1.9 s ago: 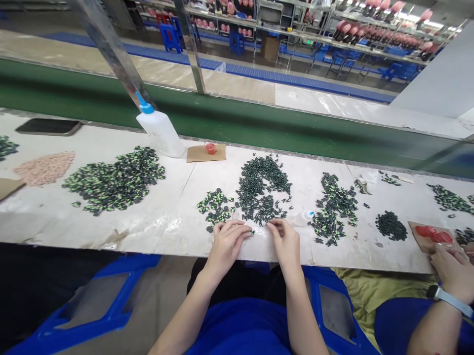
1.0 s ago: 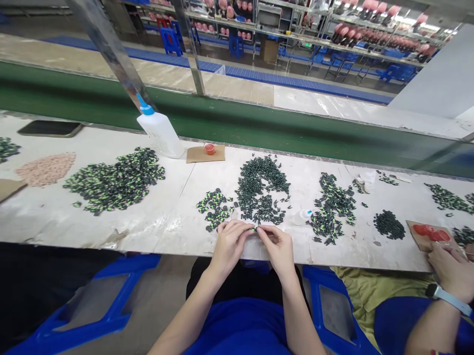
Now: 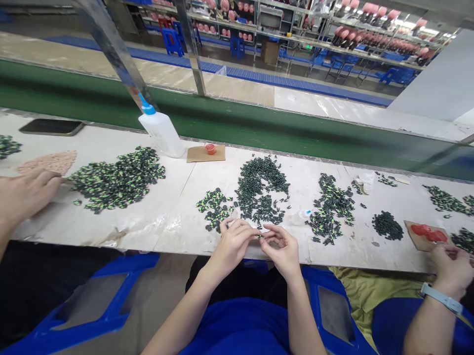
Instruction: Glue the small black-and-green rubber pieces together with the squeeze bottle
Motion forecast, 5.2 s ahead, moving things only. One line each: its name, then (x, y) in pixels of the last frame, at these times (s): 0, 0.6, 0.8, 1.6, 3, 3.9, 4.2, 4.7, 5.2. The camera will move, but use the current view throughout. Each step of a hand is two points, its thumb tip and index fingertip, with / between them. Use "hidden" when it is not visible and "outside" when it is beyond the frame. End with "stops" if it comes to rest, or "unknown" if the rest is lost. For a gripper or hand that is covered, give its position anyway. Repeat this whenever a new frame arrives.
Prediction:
small squeeze glue bottle with blue tip: (302, 215) (302, 215) (302, 215) (292, 232) (276, 232) (291, 229) (303, 219) (298, 212) (298, 212)
black-and-green rubber piece: (258, 237) (310, 234) hidden hidden hidden hidden hidden hidden hidden
small dark rubber piece: (261, 236) (312, 234) hidden hidden hidden hidden hidden hidden hidden
left hand: (250, 232)/(262, 235) (237, 227)/(253, 218) (232, 210)/(233, 209) (248, 234)/(250, 233) (245, 233)/(248, 232) (244, 232)/(247, 233) (245, 231)/(248, 228) (246, 231)/(249, 233) (248, 231)/(252, 230)
right hand: (260, 240)/(262, 228) (311, 237)/(309, 234) (341, 223)/(343, 220) (281, 237)/(290, 233) (271, 226)/(274, 230) (288, 225)/(291, 227) (294, 219)/(310, 221) (285, 220)/(286, 224) (272, 225)/(269, 225)

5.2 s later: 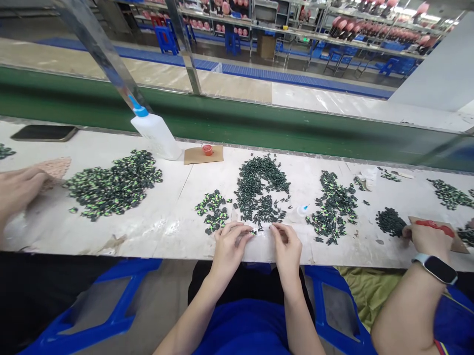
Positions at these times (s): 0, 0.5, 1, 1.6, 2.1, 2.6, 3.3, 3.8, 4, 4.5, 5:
small squeeze glue bottle with blue tip: (299, 211) (299, 211) (299, 211) (299, 211) (299, 211) (299, 211) (291, 229) (282, 233) (277, 231) (273, 228) (272, 228)
black-and-green rubber piece: (254, 232) (255, 233) (255, 237) (257, 243) (266, 247) hidden hidden hidden hidden hidden hidden
small dark rubber piece: (270, 226) (258, 231) (258, 236) (260, 242) (268, 245) hidden hidden hidden hidden hidden hidden
left hand: (248, 233)/(252, 232) (249, 233)/(254, 232) (249, 236)/(256, 236) (250, 240)/(258, 242) (259, 246)/(265, 247) (232, 210)/(241, 209) (246, 230)/(251, 228) (244, 229)/(246, 227) stops
right hand: (273, 227)/(270, 227) (260, 234)/(257, 234) (259, 238)/(258, 237) (257, 244)/(263, 235) (269, 248)/(267, 245) (336, 219)/(346, 209) (282, 230)/(291, 224) (273, 229)/(273, 229) (270, 225)/(270, 227) (265, 224)/(265, 224) (265, 224)/(265, 224)

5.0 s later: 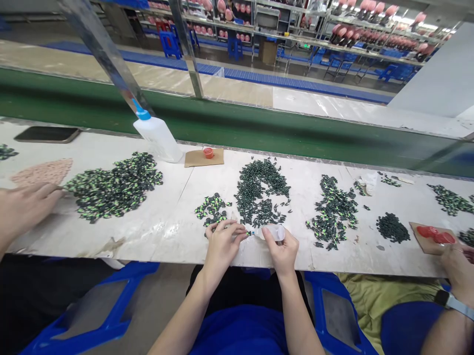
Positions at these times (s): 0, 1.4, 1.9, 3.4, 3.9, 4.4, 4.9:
small squeeze glue bottle with blue tip: (272, 233) (310, 221) (305, 220) stops
black-and-green rubber piece: (248, 233) (248, 233) (248, 233) (253, 237) (255, 243) (311, 231) hidden
small dark rubber piece: hidden hidden hidden (257, 236) (258, 242) (313, 231) hidden
left hand: (243, 233)/(245, 233) (242, 233)/(246, 232) (242, 232)/(247, 234) (245, 236)/(255, 237) (246, 239)/(258, 241) (244, 227)/(250, 219) (227, 203)/(231, 207)
right hand: (265, 228)/(265, 229) (302, 222)/(315, 222) (301, 226)/(323, 225) (257, 239)/(256, 231) (257, 244)/(260, 232) (312, 234)/(313, 233) (296, 222)/(306, 218)

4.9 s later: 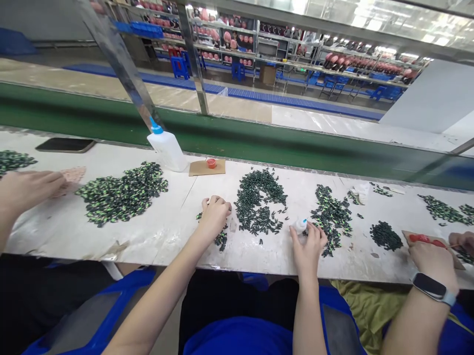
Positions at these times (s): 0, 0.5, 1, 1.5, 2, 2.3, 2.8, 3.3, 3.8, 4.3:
small squeeze glue bottle with blue tip: (299, 227) (303, 237) (282, 245) (278, 242) (278, 242) (289, 243) (293, 224) stops
black-and-green rubber piece: hidden (264, 235) (256, 245) stops
left hand: (226, 210)/(230, 214) (260, 238)/(265, 239) (253, 244)/(256, 243) stops
right hand: (291, 227)/(301, 224) (302, 238)/(303, 234) (278, 238)/(278, 247) (277, 235)/(277, 246) (277, 234)/(278, 248) (290, 236)/(285, 243) (284, 224)/(301, 222) (278, 233)/(274, 231) (279, 236)/(274, 234) (263, 237)/(261, 236)

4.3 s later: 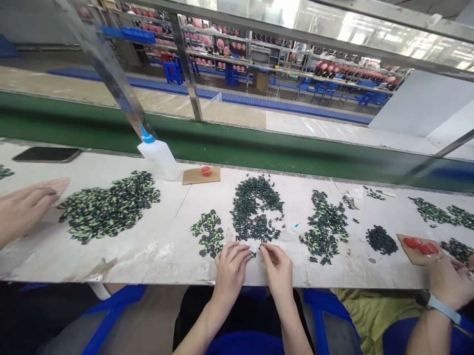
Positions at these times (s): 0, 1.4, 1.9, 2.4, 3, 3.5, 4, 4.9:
small squeeze glue bottle with blue tip: (292, 231) (292, 231) (292, 231) (292, 231) (292, 231) (287, 234) (279, 245) (269, 241)
black-and-green rubber piece: (253, 254) (252, 251) (254, 256) (266, 255) hidden hidden hidden hidden
small dark rubber piece: (260, 248) (255, 249) (256, 255) (268, 255) hidden hidden hidden hidden
left hand: (247, 254)/(252, 254) (247, 251)/(253, 250) (248, 254)/(257, 254) (247, 252)/(252, 241) (217, 228)/(230, 229) (241, 244)/(249, 244) (239, 245)/(244, 242) (240, 242)/(245, 244)
right hand: (261, 248)/(258, 246) (256, 254)/(254, 249) (257, 256)/(262, 241) (271, 257)/(270, 249) (321, 228)/(320, 226) (280, 237)/(288, 230) (275, 247)/(278, 241) (270, 237)/(270, 246)

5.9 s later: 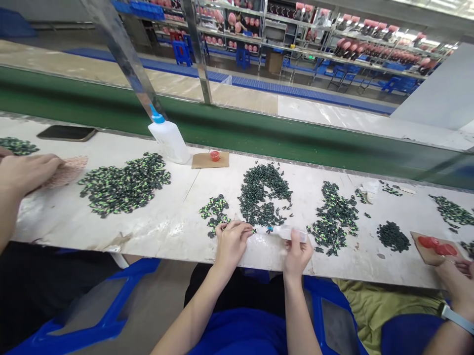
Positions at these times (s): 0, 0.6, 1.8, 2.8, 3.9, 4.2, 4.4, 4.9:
small squeeze glue bottle with blue tip: (290, 233) (311, 227) (305, 218) stops
black-and-green rubber piece: (253, 231) (255, 231) (259, 231) (260, 242) (261, 249) (263, 253) (268, 256) hidden
small dark rubber piece: hidden hidden (273, 226) (263, 240) (264, 248) (264, 252) (270, 254) hidden
left hand: (247, 230)/(252, 232) (248, 231)/(254, 232) (250, 233)/(259, 230) (250, 240)/(262, 240) (249, 249)/(263, 250) (248, 257)/(266, 253) (254, 259)/(268, 251) (226, 220)/(235, 224)
right hand: (294, 228)/(290, 236) (301, 224)/(315, 223) (275, 229)/(271, 224) (264, 244)/(260, 242) (258, 252)/(266, 244) (259, 255)/(261, 246) (271, 257)/(269, 253) (318, 226)/(329, 222)

